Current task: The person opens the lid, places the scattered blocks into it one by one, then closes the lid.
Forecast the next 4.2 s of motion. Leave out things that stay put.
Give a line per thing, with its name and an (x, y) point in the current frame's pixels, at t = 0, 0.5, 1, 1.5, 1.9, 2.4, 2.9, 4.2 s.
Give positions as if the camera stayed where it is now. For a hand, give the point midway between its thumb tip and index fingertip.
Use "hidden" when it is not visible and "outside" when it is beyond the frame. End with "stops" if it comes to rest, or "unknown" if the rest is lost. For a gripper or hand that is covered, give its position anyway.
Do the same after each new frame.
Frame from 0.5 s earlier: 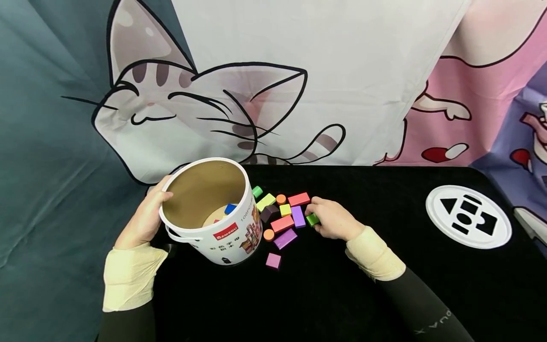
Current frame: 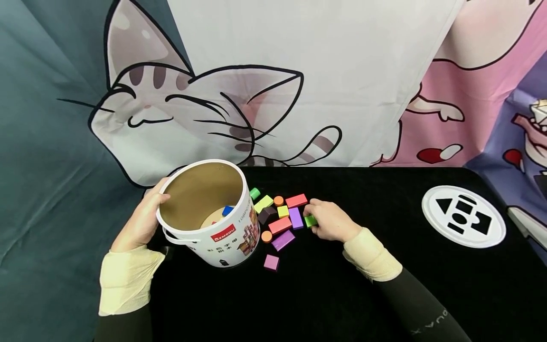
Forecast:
green cube block: (310, 220) (309, 218) (296, 192) (255, 174) (227, 179) (204, 190) (200, 193) hidden
right hand: (309, 224) (307, 221) (294, 197) (252, 177) (223, 182) (198, 192) (192, 194) (258, 197)

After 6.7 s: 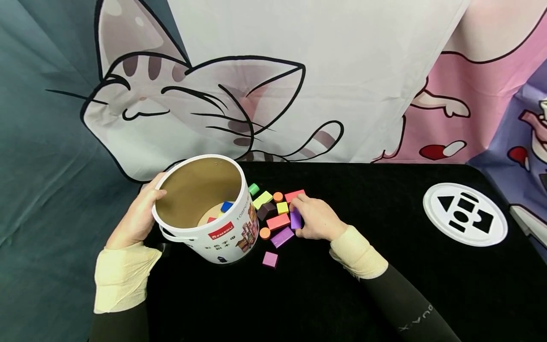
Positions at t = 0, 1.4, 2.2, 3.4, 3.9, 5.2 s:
violet rectangular block: (296, 219) (263, 178) (224, 179) hidden hidden hidden
right hand: (295, 223) (260, 180) (219, 184) (204, 192) (231, 186) (292, 204)

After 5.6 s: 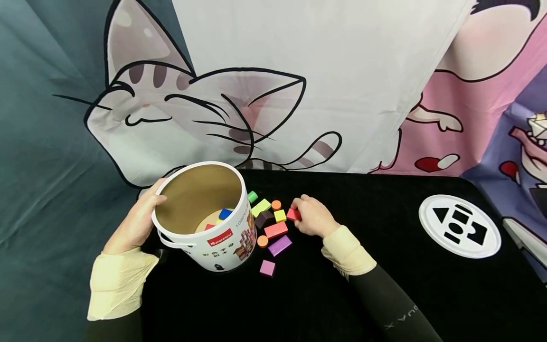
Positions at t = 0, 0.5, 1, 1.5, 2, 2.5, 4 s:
red rectangular block: (293, 215) (294, 210) (292, 196) (275, 182) (249, 172) (220, 180) (228, 209)
right hand: (294, 217) (294, 213) (291, 198) (273, 182) (244, 171) (216, 181) (217, 191)

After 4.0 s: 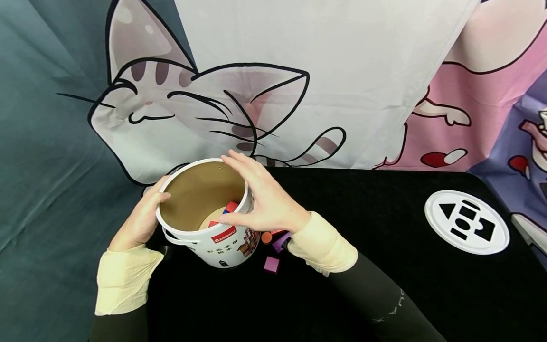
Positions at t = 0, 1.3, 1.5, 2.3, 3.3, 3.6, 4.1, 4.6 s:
right hand: (220, 189) (266, 257) (265, 266) (265, 270) (265, 271) (266, 271) (268, 273) (266, 268)

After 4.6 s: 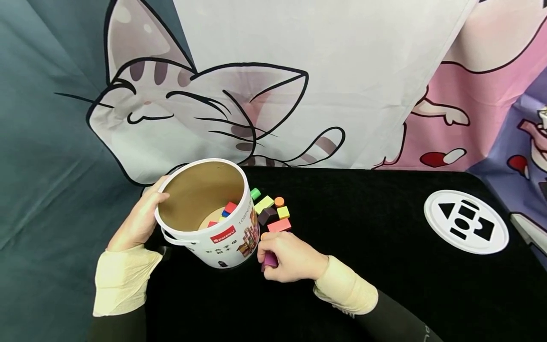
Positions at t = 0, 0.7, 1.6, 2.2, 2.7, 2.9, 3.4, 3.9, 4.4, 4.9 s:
pink-purple cube block: (269, 260) (262, 217) (211, 186) (209, 223) stops
long purple block: (288, 237) (288, 237) (288, 237) (288, 237) (288, 237) (288, 237) (279, 243) stops
right hand: (265, 268) (258, 219) (202, 189) (210, 197) (264, 212) (272, 229) (280, 246) stops

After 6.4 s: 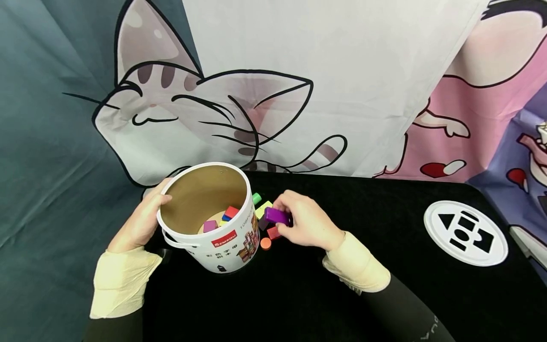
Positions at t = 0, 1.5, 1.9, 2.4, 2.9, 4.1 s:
long purple block: (277, 217) (215, 174) (209, 170) (207, 170) hidden hidden
right hand: (277, 220) (216, 176) (210, 173) (206, 172) (197, 173) (266, 225)

